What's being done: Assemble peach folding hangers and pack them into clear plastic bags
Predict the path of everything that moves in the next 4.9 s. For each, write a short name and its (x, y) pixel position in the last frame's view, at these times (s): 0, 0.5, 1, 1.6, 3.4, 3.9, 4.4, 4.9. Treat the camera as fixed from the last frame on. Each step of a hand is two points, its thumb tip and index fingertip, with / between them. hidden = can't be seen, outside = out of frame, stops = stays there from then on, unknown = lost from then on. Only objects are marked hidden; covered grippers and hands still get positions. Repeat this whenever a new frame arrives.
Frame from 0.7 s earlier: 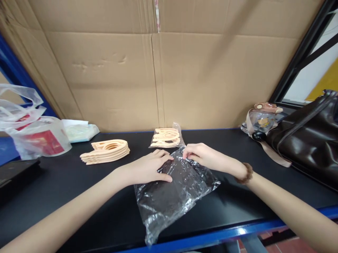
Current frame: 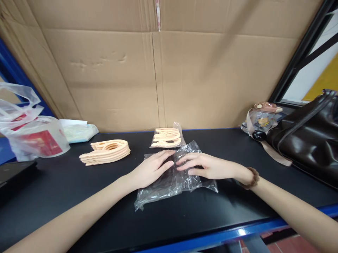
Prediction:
clear plastic bag: (175, 177) (177, 182) (181, 187) (179, 183) (176, 178) stops
stack of peach folding hangers: (107, 152) (107, 152) (107, 152) (107, 152) (107, 152) (116, 152) (125, 153) (134, 149)
left hand: (173, 162)/(176, 153) (179, 170)/(182, 157) (188, 192)/(191, 161) (183, 197)/(187, 158) (112, 154)/(115, 130) unknown
right hand: (187, 174)/(176, 172) (180, 191)/(168, 176) (177, 204)/(163, 170) (179, 207)/(165, 164) (196, 148)/(194, 146) stops

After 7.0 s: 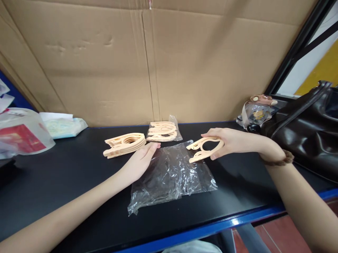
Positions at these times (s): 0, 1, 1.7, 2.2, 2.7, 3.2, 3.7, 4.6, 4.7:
clear plastic bag: (171, 176) (171, 177) (165, 180) (162, 182) stops
peach folding hanger: (205, 149) (180, 155) (161, 160) (154, 160) (153, 159) (148, 163) stops
peach folding hanger: hidden hidden hidden hidden hidden (127, 140) (131, 131) (187, 144) (197, 139)
left hand: (157, 143)/(163, 147) (156, 141)/(162, 147) (155, 140)/(160, 142) (173, 171)/(170, 150) (168, 161)/(168, 143) (131, 147)/(125, 127) (134, 137)/(126, 119) (163, 154)/(168, 135) (160, 150)/(166, 141)
right hand: (210, 157)/(199, 137) (194, 161)/(186, 141) (180, 165)/(173, 141) (182, 166)/(171, 142) (183, 162)/(171, 140) (187, 151)/(177, 134) (186, 151)/(178, 135) (192, 159)/(187, 122) (201, 152)/(195, 117)

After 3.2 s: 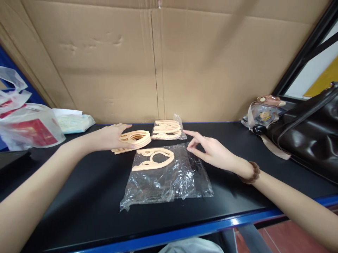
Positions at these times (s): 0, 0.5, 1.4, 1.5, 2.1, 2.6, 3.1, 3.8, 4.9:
peach folding hanger: (133, 136) (137, 128) (193, 142) (203, 137) (200, 164) (176, 178) (165, 184) (152, 188) (149, 188)
left hand: (137, 144)/(131, 124) (141, 134)/(133, 116) (169, 151)/(173, 133) (166, 147)/(171, 139) (164, 147)/(166, 150) (164, 147)/(166, 149) (166, 149)/(166, 148) (166, 150)/(167, 152) (133, 147)/(134, 126)
right hand: (192, 149)/(183, 132) (191, 149)/(183, 133) (197, 156)/(194, 121) (207, 150)/(202, 116) (211, 177)/(192, 141) (187, 194)/(173, 151) (189, 187)/(172, 154) (178, 183)/(173, 145) (193, 147)/(188, 133)

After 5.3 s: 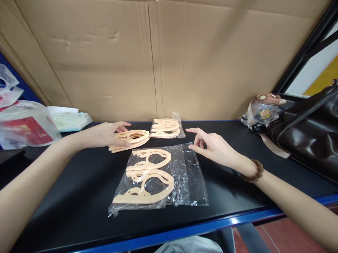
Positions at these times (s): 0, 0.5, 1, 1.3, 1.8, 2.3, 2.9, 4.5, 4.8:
clear plastic bag: (161, 177) (161, 177) (161, 177) (161, 177) (161, 178) (161, 180) (161, 186) (163, 189) (160, 187)
peach folding hanger: (150, 159) (150, 159) (151, 159) (152, 159) (153, 160) (153, 160) (150, 163) hidden (149, 168)
peach folding hanger: (146, 188) (146, 188) (146, 188) (146, 188) (146, 188) (146, 189) (144, 194) (147, 199) (144, 198)
peach folding hanger: (131, 136) (165, 141) (177, 154) (176, 153) (211, 149) (191, 159) (174, 159) (155, 165) (152, 164)
left hand: (133, 140)/(131, 125) (161, 153)/(164, 120) (171, 164)/(178, 132) (172, 165)/(176, 129) (153, 142)/(157, 142) (151, 143)/(155, 143) (152, 143)/(158, 144) unknown
right hand: (191, 146)/(186, 132) (184, 161)/(182, 126) (181, 177)/(178, 133) (182, 173)/(179, 130) (216, 160)/(201, 130) (198, 172)/(184, 138) (180, 176)/(175, 139) (180, 169)/(176, 141) (180, 174)/(174, 142)

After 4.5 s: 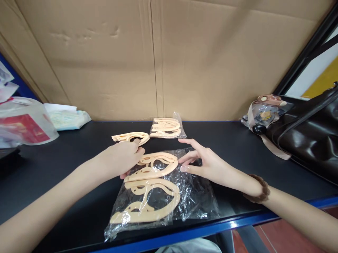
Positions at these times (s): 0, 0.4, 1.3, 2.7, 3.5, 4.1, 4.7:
clear plastic bag: (165, 190) (160, 189) (172, 181) (171, 194) (171, 195) (174, 186) (175, 187)
peach folding hanger: hidden (149, 168) (160, 164) (155, 170) (156, 174) (161, 165) (162, 164)
peach folding hanger: (148, 202) (145, 200) (159, 193) (163, 209) (164, 214) (166, 202) (168, 202)
peach folding hanger: (156, 165) (153, 164) (162, 161) (157, 178) (158, 181) (165, 170) (167, 170)
right hand: (182, 170)/(178, 141) (182, 176)/(175, 142) (188, 160)/(183, 139) (184, 166)/(179, 142) (177, 184)/(169, 146) (179, 178)/(173, 143) (179, 179)/(174, 141)

